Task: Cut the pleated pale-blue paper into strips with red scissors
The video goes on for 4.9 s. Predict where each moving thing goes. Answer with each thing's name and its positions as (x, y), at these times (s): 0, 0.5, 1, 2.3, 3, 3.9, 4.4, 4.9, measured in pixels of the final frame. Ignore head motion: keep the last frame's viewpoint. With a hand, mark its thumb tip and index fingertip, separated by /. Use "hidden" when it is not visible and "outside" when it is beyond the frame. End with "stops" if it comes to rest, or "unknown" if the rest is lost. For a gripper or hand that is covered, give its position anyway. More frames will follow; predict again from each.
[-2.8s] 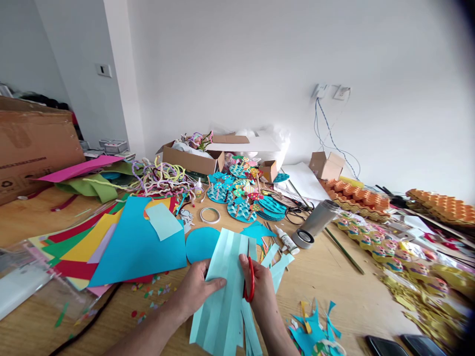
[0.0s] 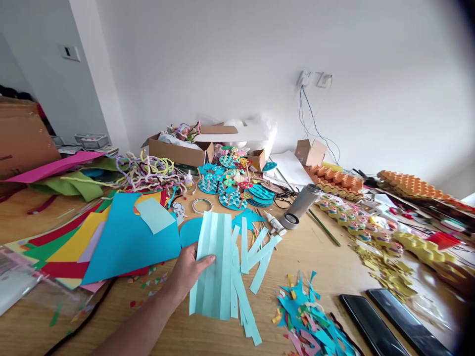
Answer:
pleated pale-blue paper sheet: (213, 264) (213, 264) (209, 255) (185, 223) (189, 228) stops
red-handled scissors: hidden hidden (321, 277) (223, 272) (219, 278) stops
left hand: (217, 255)/(217, 249) (217, 255)/(217, 249) (211, 248)/(210, 243) (194, 233)/(189, 225) (197, 237)/(192, 228) stops

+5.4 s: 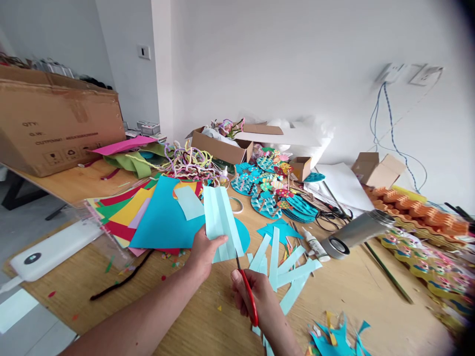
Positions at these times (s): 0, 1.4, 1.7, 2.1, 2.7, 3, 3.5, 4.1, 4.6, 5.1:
pleated pale-blue paper sheet: (222, 223) (224, 225) (225, 226) (226, 226) (227, 227) (226, 227) (228, 229) (229, 230) stops
left hand: (230, 235)/(224, 224) (231, 236)/(226, 225) (233, 239)/(229, 229) (233, 239)/(228, 229) (234, 242)/(231, 231) (235, 242)/(230, 231) (238, 244)/(234, 234) (237, 245)/(234, 235) (239, 248)/(234, 236) (240, 248)/(235, 235)

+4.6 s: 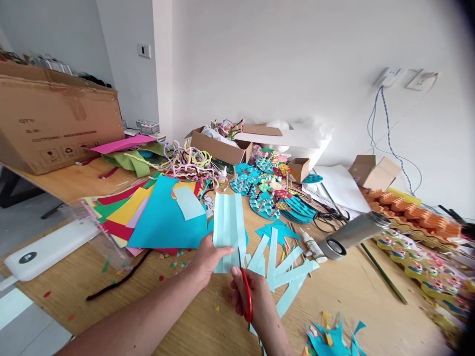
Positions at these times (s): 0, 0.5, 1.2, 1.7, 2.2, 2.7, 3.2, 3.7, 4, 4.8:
pleated pale-blue paper sheet: (229, 232) (229, 232) (230, 235) (226, 237) (227, 240) (227, 240) (228, 242) (228, 242) (229, 244) (227, 246)

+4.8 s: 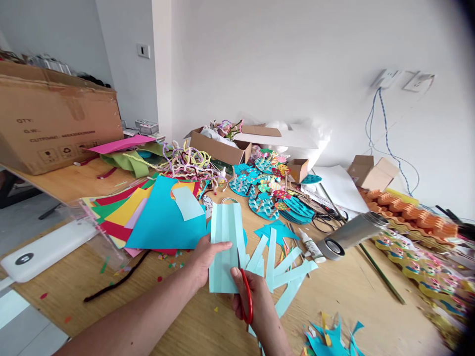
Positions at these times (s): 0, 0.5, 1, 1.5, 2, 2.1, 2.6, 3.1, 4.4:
pleated pale-blue paper sheet: (226, 246) (226, 250) (227, 250) (226, 250) (227, 252) (227, 252) (228, 254) (228, 254) (226, 262)
left hand: (234, 245)/(233, 238) (235, 251)/(233, 243) stops

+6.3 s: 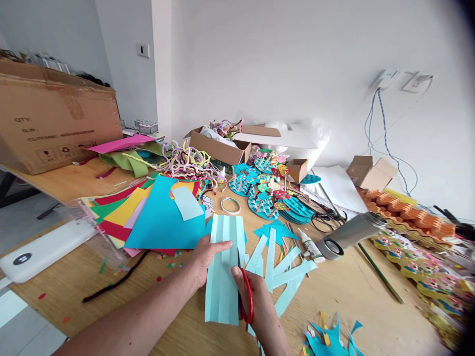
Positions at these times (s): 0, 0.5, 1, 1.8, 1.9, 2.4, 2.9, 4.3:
pleated pale-blue paper sheet: (224, 267) (225, 273) (225, 274) (225, 277) (225, 277) (226, 278) (224, 282) (225, 287)
left hand: (234, 244)/(234, 238) (236, 254)/(233, 245) (237, 254)/(233, 245) (238, 257)/(234, 247) (237, 257)/(234, 246) (238, 257)/(234, 247) (235, 250)/(233, 244) (237, 254)/(234, 246)

